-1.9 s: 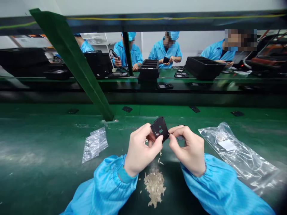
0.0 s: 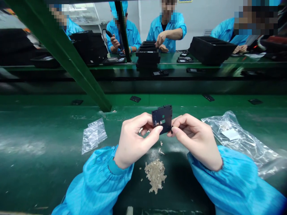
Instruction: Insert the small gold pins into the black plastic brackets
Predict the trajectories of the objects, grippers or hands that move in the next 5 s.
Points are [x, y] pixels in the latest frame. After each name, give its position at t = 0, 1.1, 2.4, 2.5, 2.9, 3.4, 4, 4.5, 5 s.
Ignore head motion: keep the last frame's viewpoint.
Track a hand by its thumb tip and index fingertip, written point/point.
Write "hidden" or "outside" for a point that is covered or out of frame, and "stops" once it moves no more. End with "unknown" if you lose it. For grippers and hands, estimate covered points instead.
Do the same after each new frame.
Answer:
small black strip with gold pins: [172, 130] [173, 141] [175, 135] [174, 134] [174, 130] hidden hidden hidden hidden
left hand: [160, 127]/[158, 130] [161, 127]/[159, 126] [166, 125]/[162, 126] [165, 124]/[161, 126] [165, 124]/[160, 125] [167, 126]/[166, 129] [166, 125]/[164, 126] [163, 123]/[158, 126] [161, 118]/[157, 119]
right hand: [171, 127]/[175, 131] [171, 138]/[180, 141] [175, 130]/[176, 134] [174, 128]/[176, 133] [176, 126]/[175, 130] [178, 128]/[174, 129] [181, 129]/[174, 127] [173, 124]/[177, 134] [174, 117]/[172, 130]

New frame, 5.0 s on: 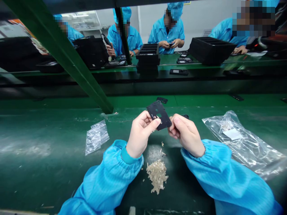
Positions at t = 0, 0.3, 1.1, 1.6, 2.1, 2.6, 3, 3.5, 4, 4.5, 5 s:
black plastic bracket: [159, 115] [155, 106] [136, 101] [141, 101] [147, 100] [150, 102] stops
small black strip with gold pins: hidden hidden hidden [154, 122] [151, 122] [161, 119] [160, 120] [161, 122] [161, 123] [161, 123] [159, 125]
left hand: [161, 119]/[157, 120] [155, 108]/[153, 108] [135, 101]/[133, 99] [143, 99]/[141, 97] [144, 100]/[144, 100] [162, 123]/[160, 125] [159, 123]/[159, 124] [159, 124]/[159, 125] [159, 125]/[160, 126] [157, 124]/[155, 126] [157, 127]/[156, 127]
right hand: [173, 117]/[172, 130] [161, 120]/[164, 123] [157, 127]/[157, 128] [158, 124]/[156, 125] [157, 125]/[151, 122] [163, 120]/[165, 121] [163, 122]/[160, 124] [164, 123]/[161, 125] [164, 124]/[161, 127] [165, 123]/[167, 131] [162, 126]/[160, 129]

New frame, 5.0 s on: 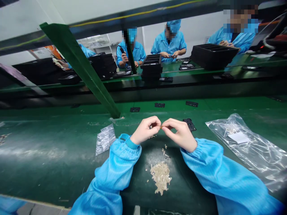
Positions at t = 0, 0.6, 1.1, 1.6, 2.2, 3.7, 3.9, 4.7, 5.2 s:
black plastic bracket: [135, 109] [135, 109] [142, 109] [145, 103] [169, 115] [161, 116] [161, 116] [163, 117] [164, 117]
small black strip with gold pins: [161, 127] [163, 129] [167, 123] [167, 121] [175, 121] [172, 123] [172, 124] [173, 126] [175, 125]
left hand: [159, 128]/[158, 129] [158, 126]/[156, 126] [146, 110]/[147, 109] [147, 108]/[147, 99] [168, 120]/[167, 121] [165, 126]/[161, 124] [165, 126]/[161, 124] [165, 126]/[162, 126] [166, 128]/[162, 127]
right hand: [163, 127]/[162, 131] [163, 129]/[163, 132] [171, 123]/[170, 125] [171, 121]/[170, 124] [176, 120]/[177, 124] [174, 127]/[173, 129] [174, 127]/[173, 129] [175, 124]/[178, 128] [176, 124]/[179, 128]

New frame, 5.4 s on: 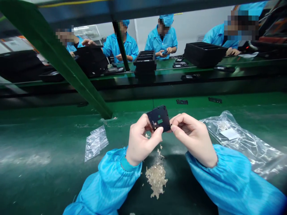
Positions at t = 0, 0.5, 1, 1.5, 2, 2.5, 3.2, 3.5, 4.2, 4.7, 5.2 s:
black plastic bracket: hidden hidden hidden hidden hidden [159, 123] [153, 127] hidden [156, 117] [140, 96] [142, 102]
small black strip with gold pins: [171, 126] [171, 132] [170, 140] [174, 143] [173, 142] [174, 135] hidden hidden hidden hidden hidden
left hand: [162, 129]/[157, 129] [161, 128]/[158, 124] [160, 130]/[157, 127] [165, 129]/[162, 124] [166, 129]/[165, 126] [167, 128]/[168, 128] [167, 129]/[169, 129] [164, 126]/[164, 126] [168, 120]/[162, 119] [141, 100]/[142, 99] [149, 114]/[150, 115]
right hand: [172, 127]/[175, 131] [172, 131]/[178, 136] [169, 136]/[177, 142] [171, 135]/[175, 136] [171, 133]/[174, 137] [175, 129]/[174, 135] [177, 135]/[171, 132] [180, 133]/[173, 136] [171, 121]/[177, 131] [150, 135]/[151, 134] [153, 132]/[153, 133]

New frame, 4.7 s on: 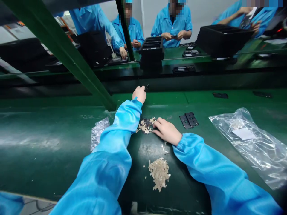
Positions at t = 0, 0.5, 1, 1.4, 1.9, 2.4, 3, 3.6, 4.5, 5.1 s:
black plastic bracket: [146, 88] [197, 92] stops
small black strip with gold pins: hidden [156, 125] [161, 117] [166, 117] [166, 117] [168, 118] [167, 122] [167, 121] [170, 127] [173, 126]
amber backing film: hidden hidden hidden hidden hidden [167, 117] [166, 122] [167, 118] [166, 116] [170, 131]
left hand: [146, 93]/[147, 92] [155, 109]/[155, 109] [161, 115]/[158, 119] [164, 117]/[166, 120] [163, 118]/[165, 122] [160, 119]/[162, 123] [163, 123]/[164, 128] [162, 120]/[163, 126] [160, 118]/[160, 124] [171, 130]/[166, 133]
right hand: [154, 130]/[155, 129] [157, 126]/[158, 127] [163, 120]/[162, 120] [168, 118]/[166, 120] [168, 119]/[166, 121] [174, 119]/[171, 124] [169, 122]/[169, 126] [167, 124]/[171, 127] [171, 126]/[171, 134] [178, 128]/[172, 134]

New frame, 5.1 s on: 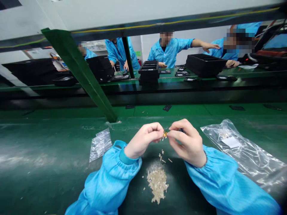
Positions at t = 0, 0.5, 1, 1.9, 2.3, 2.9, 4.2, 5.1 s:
black plastic bracket: hidden [182, 131] [185, 116] [162, 123] [164, 125] stops
small black strip with gold pins: [167, 132] [201, 112] [201, 114] [174, 129] [175, 130] [174, 131] [175, 132] [177, 137]
left hand: [165, 135]/[161, 138] [184, 138]/[184, 127] [189, 118]/[188, 113] [163, 129]/[163, 131] [165, 132]/[164, 135] [164, 131]/[164, 135] [165, 131]/[165, 135] [166, 131]/[169, 129]
right hand: [170, 134]/[166, 138] [203, 113]/[208, 114] [204, 114]/[209, 117] [178, 129]/[181, 133] [178, 131]/[180, 136] [176, 130]/[179, 135] [175, 131]/[180, 135] [178, 134]/[182, 139]

